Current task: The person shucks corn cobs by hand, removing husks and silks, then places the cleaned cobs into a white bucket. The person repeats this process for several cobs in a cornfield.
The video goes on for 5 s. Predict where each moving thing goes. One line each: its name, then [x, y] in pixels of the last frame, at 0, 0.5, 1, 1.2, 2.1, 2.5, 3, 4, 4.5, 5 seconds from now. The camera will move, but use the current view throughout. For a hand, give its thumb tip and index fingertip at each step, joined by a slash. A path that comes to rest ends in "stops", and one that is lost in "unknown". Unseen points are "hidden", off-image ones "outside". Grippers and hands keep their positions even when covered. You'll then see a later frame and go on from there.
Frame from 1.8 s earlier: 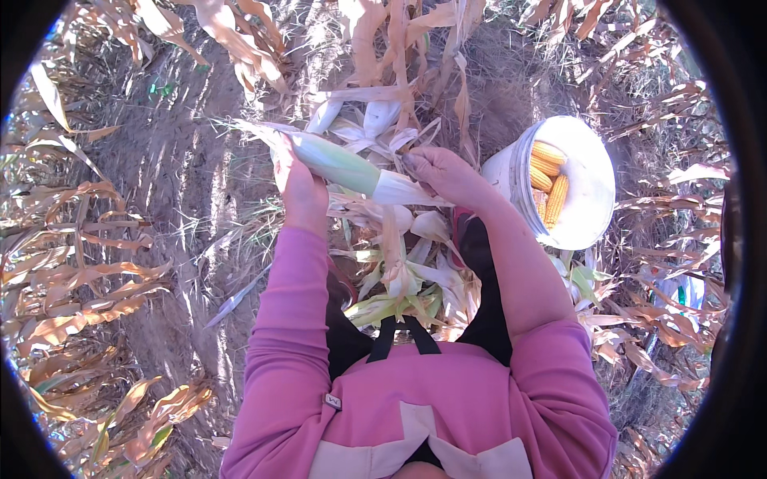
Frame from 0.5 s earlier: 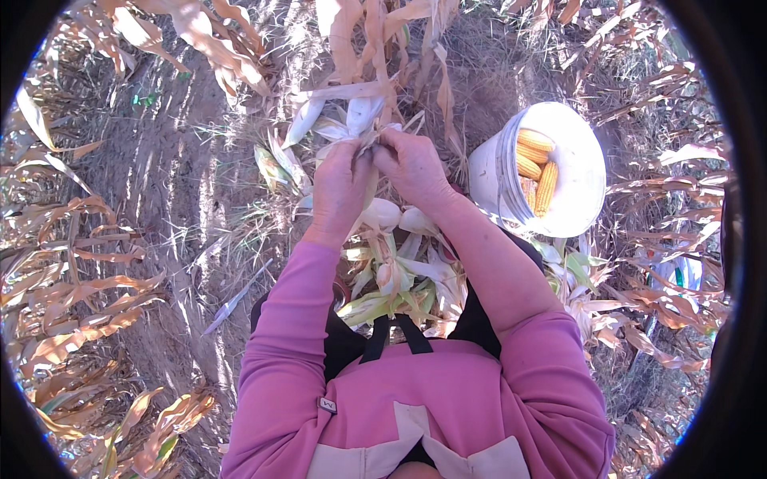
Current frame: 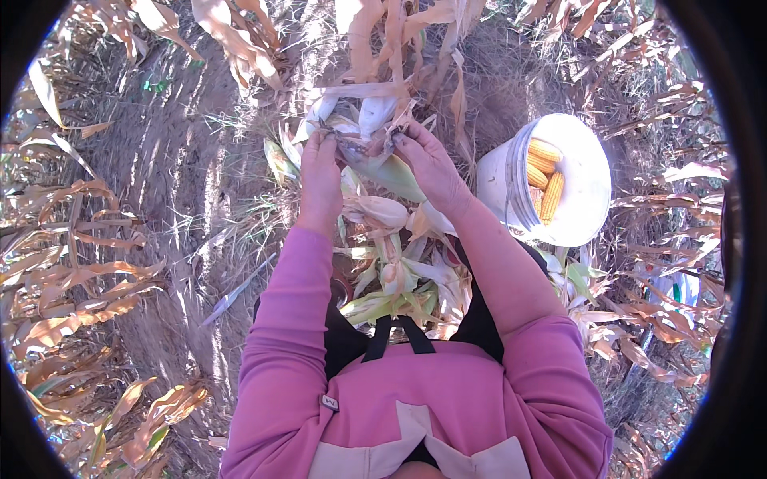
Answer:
ear of corn with husk: [366, 156] [315, 160] [309, 164] [314, 159] [369, 161] [367, 164] [366, 169] [423, 136] [400, 150] [395, 159]
left hand: [331, 136]/[339, 127] [259, 143]/[266, 135] [249, 143]/[253, 138] [268, 127]/[278, 123] [358, 144]/[365, 125] [350, 141]/[363, 128] [338, 138]/[347, 130] [293, 140]/[287, 129] [396, 183]/[380, 144] [387, 187]/[381, 145]
right hand: [396, 137]/[381, 136] [414, 188]/[408, 184] [434, 211]/[423, 208] [405, 206]/[395, 172] [369, 192]/[381, 158] [369, 197]/[380, 163] [367, 199]/[365, 167] [429, 117]/[437, 117] [388, 148]/[406, 136] [421, 129]/[414, 127]

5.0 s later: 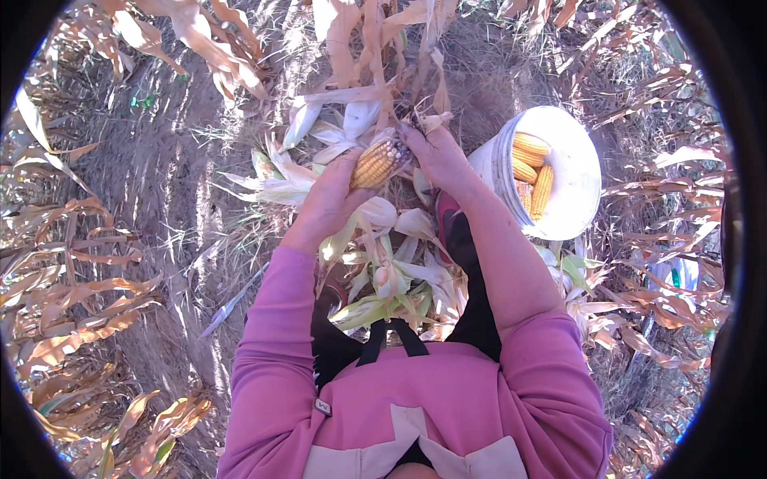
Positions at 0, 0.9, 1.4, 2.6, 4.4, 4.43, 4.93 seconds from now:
ear of corn with husk: [375, 164] [368, 166] [364, 167] [375, 161] [284, 145] [282, 146] [333, 151]
left hand: [369, 192]/[361, 151] [360, 193]/[357, 150] [349, 191]/[352, 149] [371, 192]/[368, 144] [254, 140]/[267, 127] [252, 141]/[263, 129] [334, 152]/[328, 124]
right hand: [399, 132]/[392, 130] [402, 154]/[394, 147] [399, 164]/[388, 153] [400, 131]/[393, 128] [403, 168]/[403, 160] [403, 169]/[403, 161] [371, 172]/[376, 127]

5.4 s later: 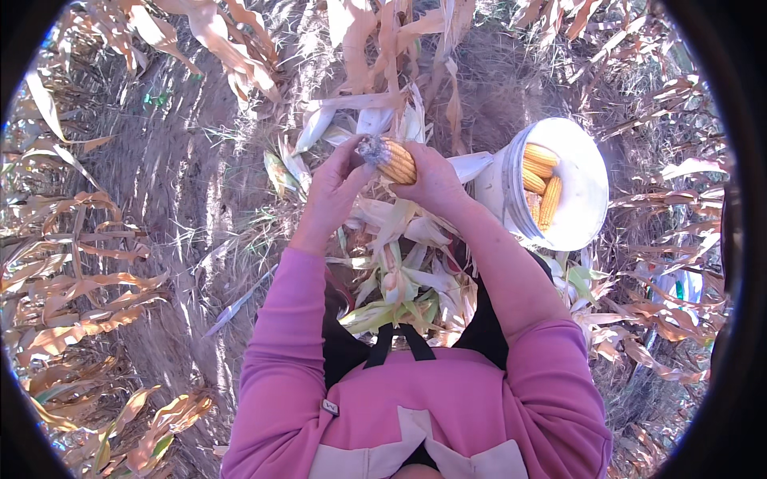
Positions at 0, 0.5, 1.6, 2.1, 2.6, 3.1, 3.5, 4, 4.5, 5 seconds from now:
ear of corn with husk: [393, 160] [392, 163] [391, 171] [380, 165] [389, 167] [413, 162] [413, 212] [378, 203] [374, 173] [371, 182]
left hand: [370, 166]/[366, 136] [357, 164]/[364, 143] [354, 164]/[365, 156] [345, 170]/[355, 152] [355, 173]/[363, 154] [368, 209]/[374, 199] [413, 257]/[384, 209] [391, 201]/[379, 173] [364, 192]/[345, 163] [334, 188]/[338, 168]
right hand: [394, 188]/[400, 154] [402, 191]/[405, 162] [410, 189]/[410, 160] [397, 180]/[395, 149] [405, 180]/[400, 146] [410, 191]/[421, 150] [400, 242]/[409, 204] [386, 243]/[382, 192] [378, 207]/[379, 172] [394, 199]/[392, 163]

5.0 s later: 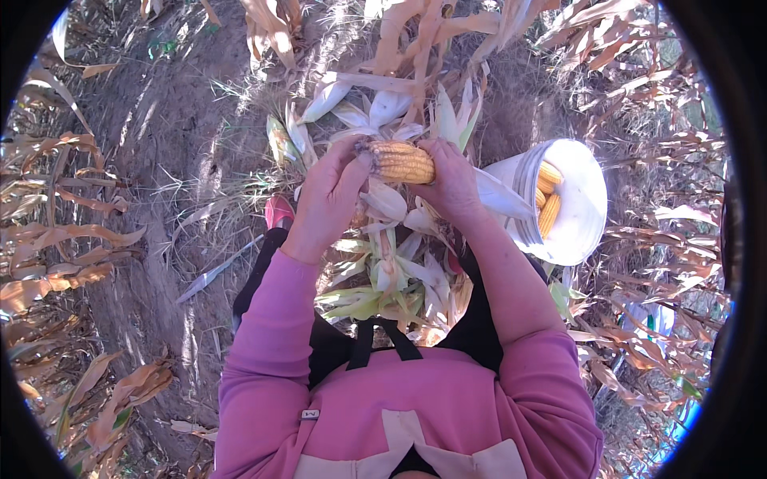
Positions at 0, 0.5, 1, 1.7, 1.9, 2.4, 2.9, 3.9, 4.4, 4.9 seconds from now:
ear of corn with husk: [399, 162] [412, 158] [419, 160] [421, 162] [421, 164] [418, 162] [418, 160] [401, 181] [440, 128] [452, 125]
left hand: [368, 160]/[371, 140] [378, 161]/[384, 138] [385, 159]/[391, 145] [378, 162]/[388, 153] [390, 162]/[391, 156] [370, 158]/[377, 153] [408, 163]/[397, 152] [404, 193]/[388, 165] [337, 138]/[348, 142] [347, 137]/[349, 148]
right hand: [413, 184]/[420, 148] [428, 182]/[436, 145] [437, 175]/[444, 134] [439, 172]/[445, 136] [440, 172]/[445, 138] [438, 171]/[443, 136] [433, 175]/[442, 139] [398, 211]/[400, 154] [414, 153]/[422, 147] [426, 143]/[431, 138]

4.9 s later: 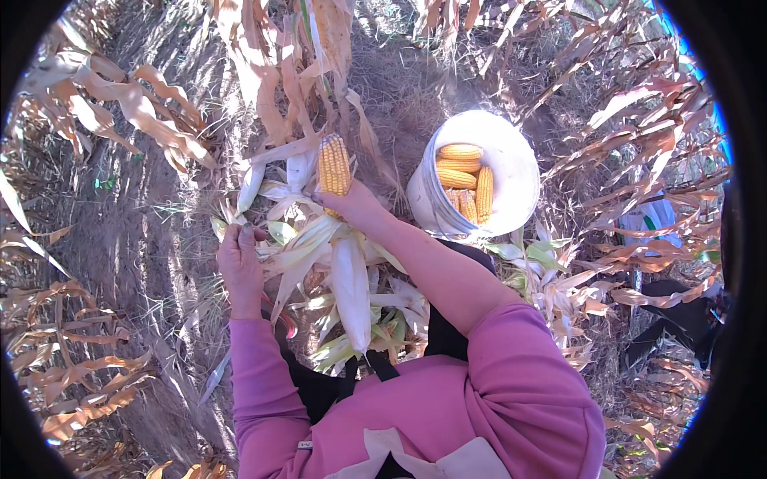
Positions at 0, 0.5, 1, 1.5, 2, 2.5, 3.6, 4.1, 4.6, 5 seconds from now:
ear of corn with husk: [334, 168] [348, 162] [356, 175] [333, 175] [328, 182] [292, 239] [312, 225] [310, 226] [313, 206] [313, 213]
left hand: [247, 226]/[254, 232] [254, 229]/[245, 213] [244, 230]/[238, 217] [226, 232]/[234, 219] [289, 235]/[286, 225] [291, 245]/[285, 227] [320, 248]/[294, 215] [293, 250]/[288, 225] [260, 232]/[256, 209] [259, 248]/[249, 220]
right hand: [315, 196]/[327, 187] [331, 176]/[331, 183] [335, 183]/[335, 187] [320, 203]/[335, 187] [316, 213]/[329, 187] [304, 274]/[291, 243] [316, 248]/[309, 218] [326, 230]/[314, 201] [323, 219]/[320, 186] [317, 230]/[313, 194]

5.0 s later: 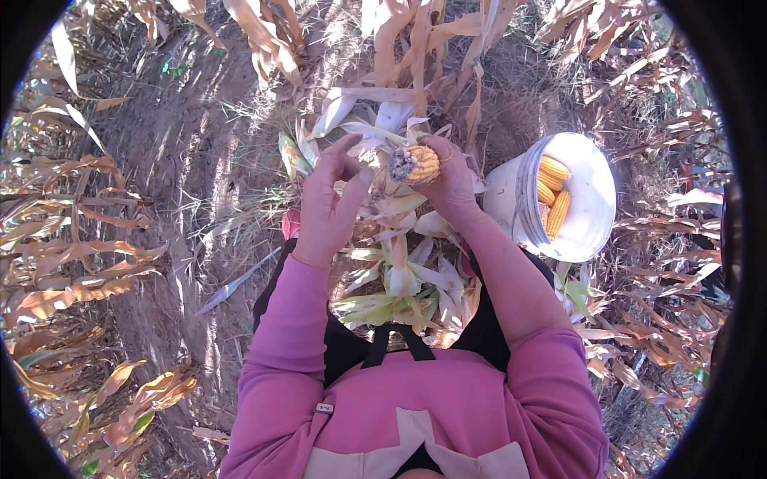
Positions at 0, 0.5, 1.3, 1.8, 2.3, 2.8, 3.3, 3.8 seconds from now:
ear of corn with husk: [416, 164] [409, 174] [409, 167] [420, 166] [422, 170] [422, 167] [418, 174] [412, 194]
left hand: [363, 177]/[361, 143] [387, 193]/[383, 168] [373, 175]/[373, 165] [375, 174]/[388, 163] [382, 187]/[396, 174] [384, 189]/[396, 172] [393, 191]/[393, 160] [385, 193]/[388, 173]
right hand: [411, 182]/[424, 145] [421, 178]/[423, 146] [436, 172]/[433, 142] [442, 167]/[442, 137] [443, 165]/[440, 136] [442, 166]/[442, 136] [426, 197]/[425, 164] [423, 231]/[410, 197]

